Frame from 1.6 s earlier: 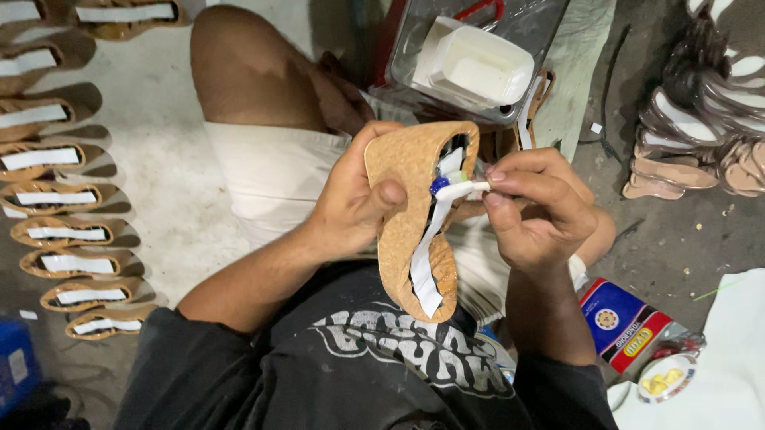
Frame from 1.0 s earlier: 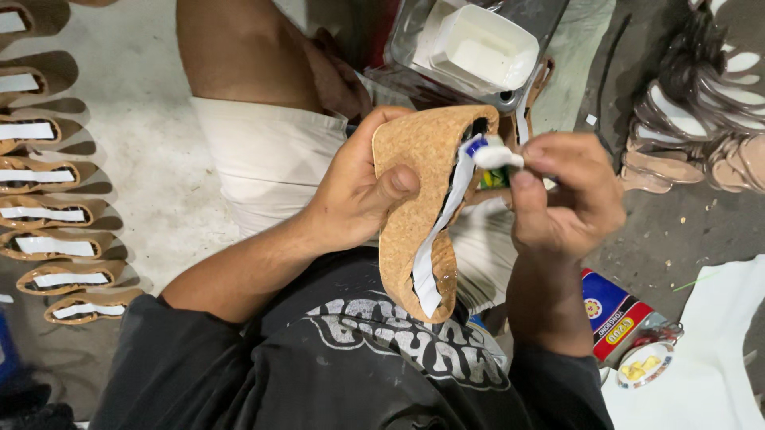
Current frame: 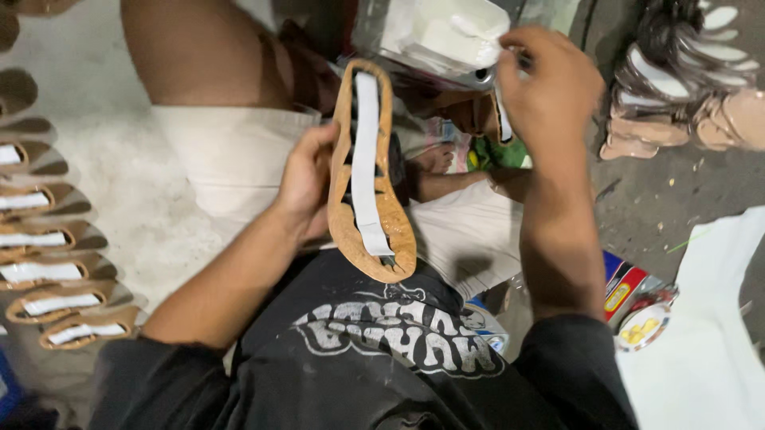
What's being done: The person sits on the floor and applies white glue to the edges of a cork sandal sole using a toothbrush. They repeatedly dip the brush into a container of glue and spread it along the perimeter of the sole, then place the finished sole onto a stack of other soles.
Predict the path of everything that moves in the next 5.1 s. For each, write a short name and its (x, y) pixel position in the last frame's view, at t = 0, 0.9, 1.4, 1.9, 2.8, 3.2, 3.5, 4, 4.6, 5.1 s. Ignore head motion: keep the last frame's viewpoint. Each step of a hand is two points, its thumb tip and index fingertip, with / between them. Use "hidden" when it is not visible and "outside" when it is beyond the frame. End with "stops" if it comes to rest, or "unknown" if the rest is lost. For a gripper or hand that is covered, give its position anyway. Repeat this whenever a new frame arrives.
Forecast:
white and blue toothbrush: (507, 53) (454, 165) (451, 173) (429, 207) (475, 214) (496, 156) (510, 118) (422, 179) (421, 237) (424, 248)
cork wedge sole with white strip: (368, 173) (399, 192) (401, 191) (404, 177) (392, 166) (363, 129) (362, 128) (408, 134) (405, 143) (397, 155)
left hand: (330, 118)/(375, 128) (374, 155)/(387, 103) (372, 160)/(372, 100) (371, 153)/(365, 100) (351, 138)/(350, 113) (315, 121)/(367, 115) (313, 123)/(349, 90) (358, 149)/(364, 93) (357, 150)/(365, 99) (347, 144)/(362, 95)
right hand: (515, 57)/(512, 47) (466, 173)/(470, 159) (459, 176)/(469, 166) (436, 204)/(442, 196) (479, 196)/(490, 192) (502, 32)/(499, 23) (518, 122)/(519, 115) (430, 188)/(437, 177) (426, 230)/(429, 222) (432, 236)/(429, 229)

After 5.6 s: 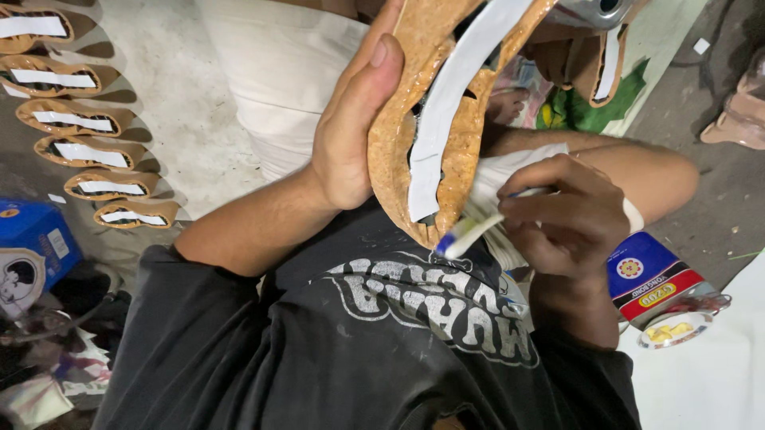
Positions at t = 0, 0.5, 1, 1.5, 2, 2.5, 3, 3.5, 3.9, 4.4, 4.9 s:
white and blue toothbrush: (493, 220) (484, 207) (500, 132) (637, 308) (704, 192) outside (764, 37) (522, 57) (538, 46) (383, 60) outside
cork wedge sole with white strip: (448, 96) (409, 87) (414, 94) (405, 59) (491, 29) (428, 137) outside outside outside outside (163, 2)
left hand: (380, 52)/outside (323, 57)/outside (338, 74)/outside outside/(438, 17) outside (402, 76)/(474, 130) (422, 113)/outside (422, 112)/(201, 3) (335, 160)/(184, 20) (300, 68)/(283, 24) outside
right hand: (505, 210)/(507, 198) (501, 216)/(505, 200) (515, 155)/(517, 146) (605, 285)/(629, 257) (678, 201)/(680, 185) (581, 178)/(660, 126) (438, 50)/(588, 27) (361, 96)/(431, 49) (338, 99)/(419, 47) (259, 90)/(318, 52) (358, 7)/outside

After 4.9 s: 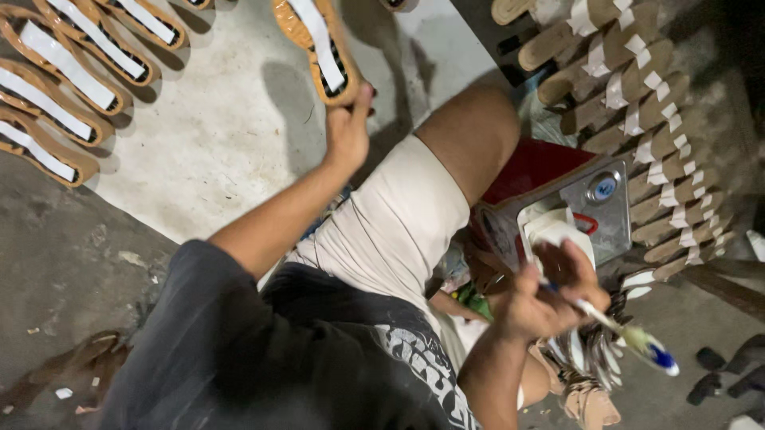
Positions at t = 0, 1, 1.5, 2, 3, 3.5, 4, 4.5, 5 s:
white and blue toothbrush: (604, 319) (575, 325) outside (609, 415) (582, 389) outside (613, 321) (611, 377) (601, 381)
cork wedge sole with white strip: (317, 42) outside (641, 254) stops
cork wedge sole with white strip: hidden hidden hidden hidden (593, 353) outside (520, 330) (546, 343) (564, 401)
left hand: (369, 84)/(376, 89) outside (428, 113)/(394, 61) (477, 155)/(474, 116) (636, 166)/(634, 148) (580, 368)/(558, 407) (544, 298)/(538, 319) (575, 309)/(563, 332) (594, 375)/(580, 362)
right hand: (531, 253)/(571, 275) (524, 277)/(553, 297) (602, 370)/(614, 397) (586, 330)/(599, 346) (591, 378)/(591, 387) outside (611, 326)/(621, 321) (613, 388)/(616, 379) (595, 386)/(607, 389)

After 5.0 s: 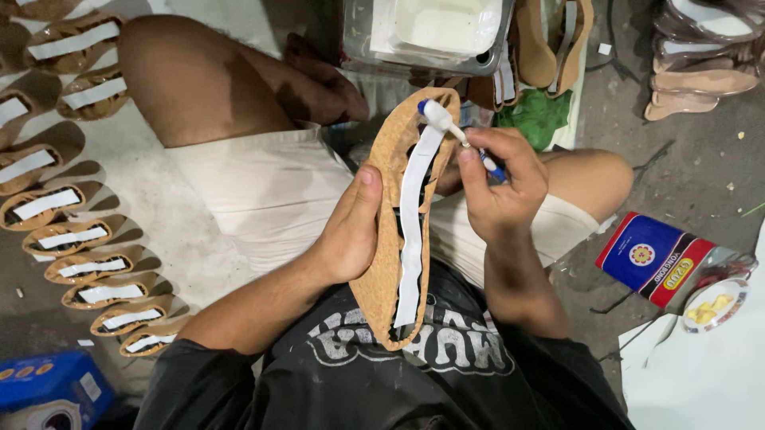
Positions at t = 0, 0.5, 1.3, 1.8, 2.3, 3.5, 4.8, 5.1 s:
white and blue toothbrush: (461, 137) (452, 158) (455, 151) (446, 252) hidden (437, 187) (494, 129) (495, 128)
cork wedge sole with white strip: (406, 219) (408, 220) (409, 219) (369, 165) (358, 143) (395, 156) (367, 135) (368, 112)
left hand: (368, 173)/(412, 153) (372, 174)/(418, 160) (365, 175)/(415, 156) (316, 129)/(383, 132) (325, 141)/(371, 140) (364, 170)/(375, 116) (331, 130)/(365, 125) (332, 137)/(361, 109)
right hand: (468, 148)/(475, 137) (465, 161)/(470, 153) (477, 158)/(478, 149) (467, 253)/(465, 243) (495, 27)/(491, 15) (449, 189)/(453, 178) (499, 135)/(505, 127) (495, 24)/(495, 17)

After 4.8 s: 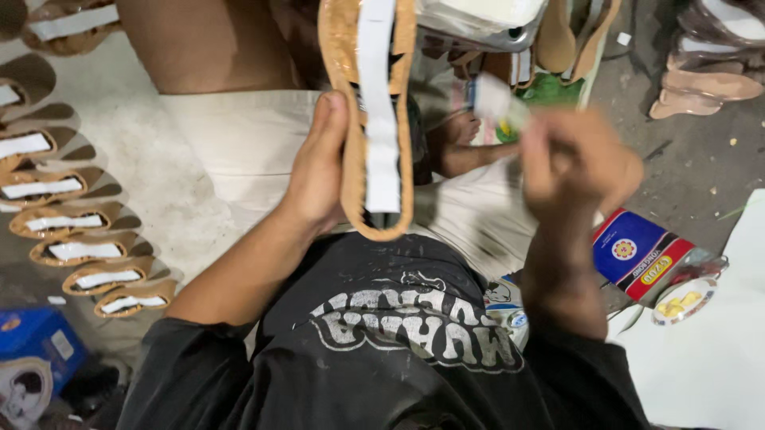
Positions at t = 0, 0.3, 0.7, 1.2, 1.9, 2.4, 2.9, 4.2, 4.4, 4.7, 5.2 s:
white and blue toothbrush: (516, 113) (517, 112) (517, 111) (450, 181) (451, 209) (476, 214) hidden (476, 148) (457, 171) (464, 155) (470, 171)
cork wedge sole with white strip: (374, 107) (378, 80) (384, 87) (400, 105) (412, 117) (419, 123) (342, 105) (407, 180) (406, 185) (407, 199) (407, 207)
left hand: (336, 98)/(372, 95) (336, 106)/(369, 77) (343, 109)/(363, 66) (363, 123)/(373, 68) (369, 124)/(393, 83) (378, 129)/(401, 89) (311, 229)/(333, 81) (353, 213)/(391, 124) (350, 208)/(392, 126) (343, 203)/(397, 126) (327, 176)/(399, 119)
right hand: (520, 121)/(529, 112) outside (535, 123)/(538, 110) (454, 184)/(464, 174) (462, 195)/(470, 189) (492, 196)/(495, 187) unknown

